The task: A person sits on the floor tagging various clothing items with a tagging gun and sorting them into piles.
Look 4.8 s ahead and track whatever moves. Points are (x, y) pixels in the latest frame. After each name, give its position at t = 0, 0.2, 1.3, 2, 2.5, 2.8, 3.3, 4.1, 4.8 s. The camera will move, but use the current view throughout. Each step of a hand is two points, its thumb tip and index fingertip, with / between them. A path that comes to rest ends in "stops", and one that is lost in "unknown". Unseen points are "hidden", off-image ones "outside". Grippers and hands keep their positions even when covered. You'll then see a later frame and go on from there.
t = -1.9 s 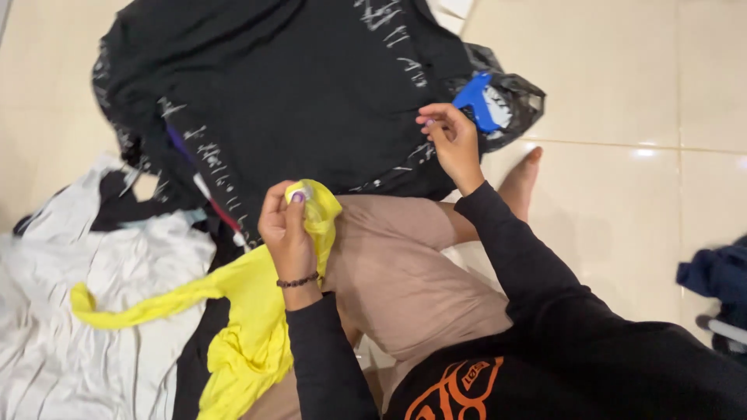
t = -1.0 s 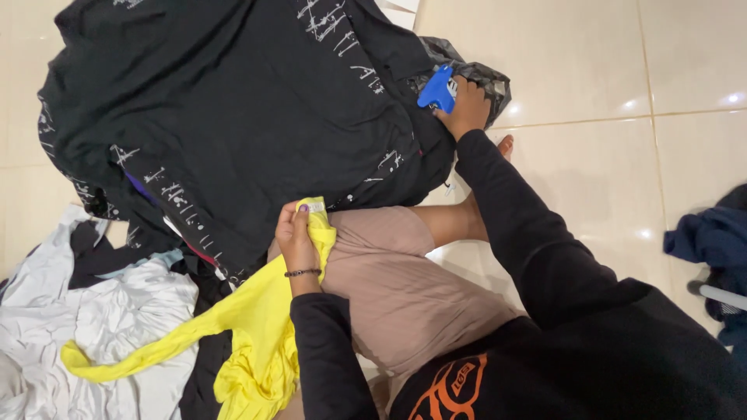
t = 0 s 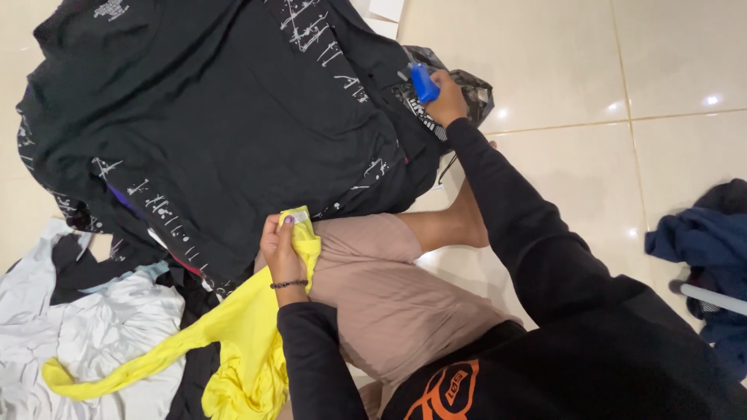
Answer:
yellow long-sleeve shirt: (247, 327) (251, 324) (238, 354) outside outside outside outside outside outside
blue tagging gun: (423, 83) (421, 94) (446, 72) (244, 278) outside outside outside outside outside
black-and-white striped hang tag: hidden hidden (380, 84) (178, 308) outside outside outside outside outside
left hand: (288, 221)/(288, 221) (288, 220)/(290, 220) (251, 260)/(237, 249) (155, 401)/(131, 397) outside outside outside outside outside
right hand: (427, 102)/(432, 80) (431, 111)/(433, 88) (410, 88)/(426, 64) (215, 295)/(225, 265) outside outside outside outside outside

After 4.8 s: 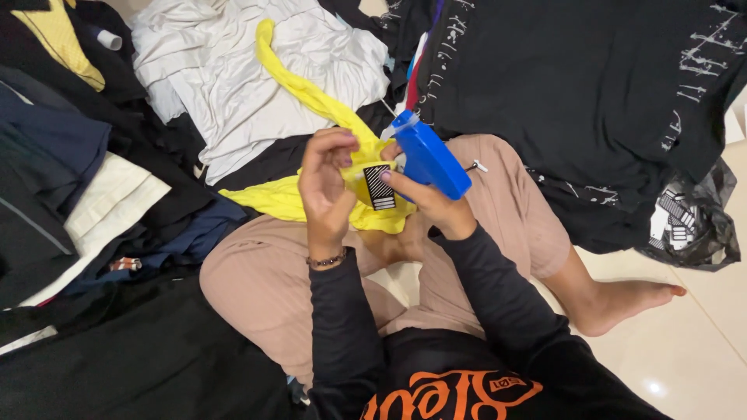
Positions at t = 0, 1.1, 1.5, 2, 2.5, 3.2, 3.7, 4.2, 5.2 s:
yellow long-sleeve shirt: (292, 196) (352, 196) (349, 207) (349, 206) (346, 196) (357, 188) (361, 189) (363, 183) (299, 187)
blue tagging gun: (430, 157) (440, 135) (424, 161) (426, 158) (428, 153) (490, 113) (509, 110) (519, 106) (436, 170)
black-and-white striped hang tag: (379, 187) (364, 178) (360, 176) (365, 176) (383, 195) (422, 144) (435, 142) (449, 128) (383, 211)
left hand: (354, 195)/(353, 136) (350, 164)/(345, 156) (348, 160)/(339, 151) (345, 162)/(337, 155) (377, 173)/(368, 167) (316, 202)/(325, 177) (308, 186)/(321, 182) (335, 189)/(302, 163) (369, 200)/(337, 147)
right hand: (383, 178)/(395, 158) (391, 143)/(397, 140) (391, 188)/(393, 183) (390, 183)/(393, 179) (374, 183)/(381, 144) (432, 129)/(451, 103) (448, 126)/(472, 101) (461, 111)/(485, 87) (378, 211)/(387, 173)

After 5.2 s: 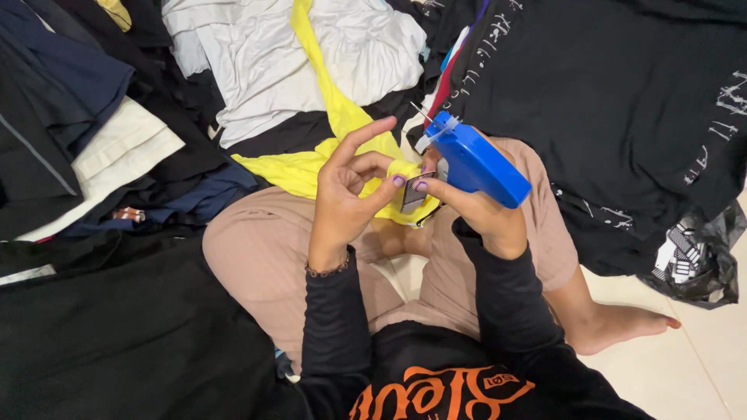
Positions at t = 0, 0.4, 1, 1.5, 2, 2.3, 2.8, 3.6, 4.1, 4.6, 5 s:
yellow long-sleeve shirt: (338, 152) (339, 155) (350, 149) (353, 151) (352, 145) (347, 145) (344, 146) (349, 150) (350, 151) (361, 177) (363, 182)
blue tagging gun: (479, 161) (482, 155) (480, 168) (478, 174) (475, 173) (465, 173) (453, 179) (447, 167) (445, 167) (450, 163) (457, 161)
black-and-white striped hang tag: (416, 191) (411, 187) (402, 177) (401, 179) (398, 180) (398, 192) (402, 201) (399, 184) (397, 174) (369, 160) (359, 157)
left hand: (404, 179)/(385, 119) (401, 173)/(367, 111) (388, 165)/(353, 113) (387, 168)/(357, 117) (394, 172)/(385, 149) (393, 174)/(392, 162) (399, 176)/(393, 172) (397, 163)/(390, 155) (395, 161)/(389, 151) (356, 147)/(355, 146) (324, 141)/(326, 137)
right hand: (411, 191)/(428, 155) (431, 169)/(438, 144) (431, 186)/(447, 189) (449, 202)/(448, 166) (445, 203)/(443, 177) (413, 203)/(424, 202) (413, 199)/(421, 182) (409, 183)/(418, 194) (413, 170)/(424, 205) (409, 170)/(408, 186) (416, 165)/(417, 179)

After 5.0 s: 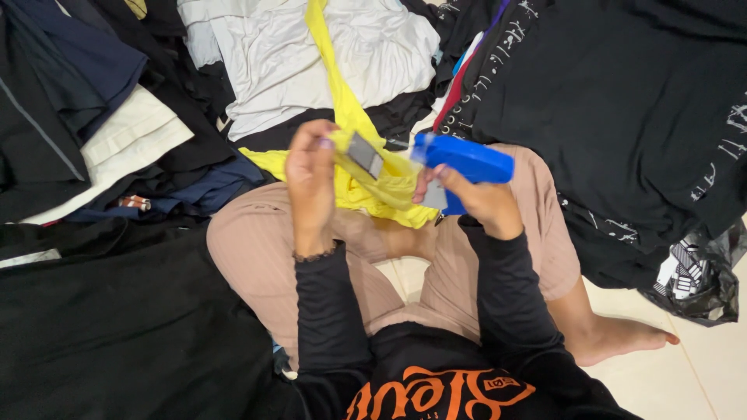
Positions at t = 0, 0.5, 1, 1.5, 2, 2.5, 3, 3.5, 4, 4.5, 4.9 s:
yellow long-sleeve shirt: (368, 181) (376, 175) (394, 178) (484, 191) (555, 190) (523, 195) (524, 196) (502, 193) (440, 165) (378, 157) (318, 158)
blue tagging gun: (463, 161) (483, 146) (527, 144) (656, 187) (745, 285) (729, 308) (696, 293) (658, 251) stops
black-and-white striped hang tag: (364, 155) (359, 150) (394, 144) (530, 141) (667, 217) hidden hidden hidden (568, 198) (401, 119) (259, 129)
left hand: (329, 139)/(332, 135) (320, 136)/(322, 126) (357, 124)/(358, 118) (517, 106)/(511, 97) (678, 181)/(675, 166) (627, 223)/(632, 216) (624, 222)/(634, 216) (617, 233)/(628, 213) (540, 179)/(553, 157) (369, 104)/(379, 128) (232, 131)/(256, 128)
right hand: (422, 165)/(422, 179) (456, 147)/(440, 167) (523, 133)/(495, 154) (687, 176)/(650, 181) outside (725, 317)/outside (693, 304)/(738, 310) (706, 278)/(719, 273) (555, 191)/(555, 180) (421, 121)/(420, 118) (324, 159)/(320, 121)

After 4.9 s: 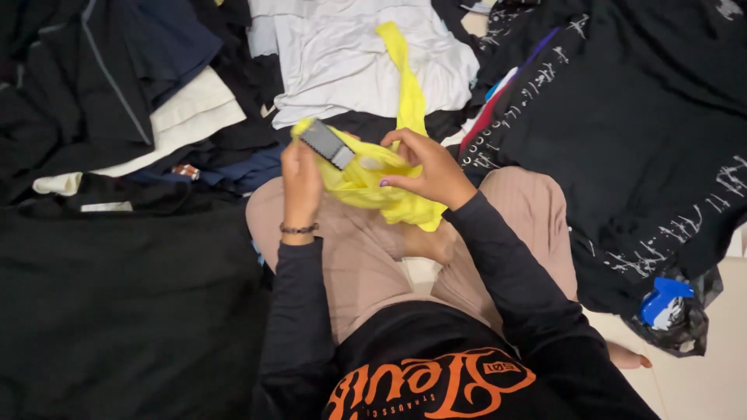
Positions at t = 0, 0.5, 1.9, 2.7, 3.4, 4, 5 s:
yellow long-sleeve shirt: (379, 181) (334, 178) (396, 149) (475, 141) (704, 196) (630, 199) (698, 109)
black-and-white striped hang tag: (327, 145) (269, 167) (261, 154) (378, 132) (635, 123) (614, 118) outside
left hand: (301, 143)/(324, 143) (232, 157)/(274, 155) (228, 141)/(230, 135) (354, 135)/(351, 99) (643, 89)/(645, 88) (625, 70)/(618, 76) (637, 94)/(660, 43)
right hand: (384, 182)/(387, 145) (351, 184)/(344, 156) (519, 148)/(513, 124) (710, 102)/(697, 91) outside outside outside

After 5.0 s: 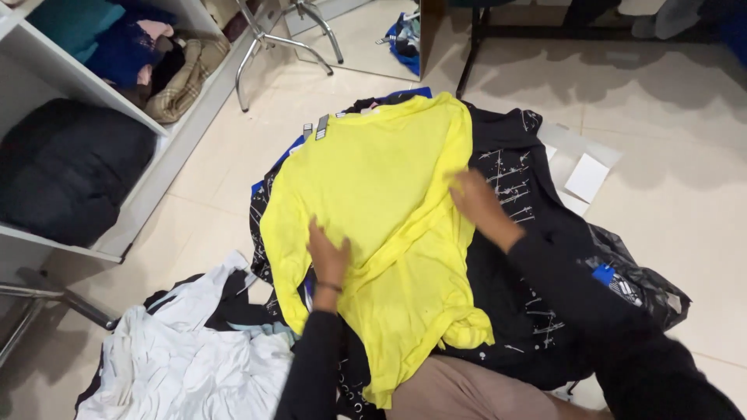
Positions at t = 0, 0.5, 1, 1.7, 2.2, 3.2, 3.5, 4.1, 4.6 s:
yellow long-sleeve shirt: (383, 210) (373, 222) (369, 223) (384, 234) (396, 246) stops
left hand: (347, 242)/(315, 215) (356, 298)/(345, 291) (384, 326)/(351, 308) (353, 319)/(348, 316) (355, 331)/(357, 315) (380, 308)/(357, 288) (366, 320)/(344, 301) (367, 350)/(352, 326) (364, 405)/(362, 382)
right hand: (448, 191)/(452, 178) (424, 228)/(422, 221) (496, 185)/(513, 178) (477, 246)/(474, 251) (506, 279)/(500, 275) (477, 247)/(481, 222) (500, 257)/(513, 228) (481, 275)/(488, 249) (486, 291)/(493, 265)

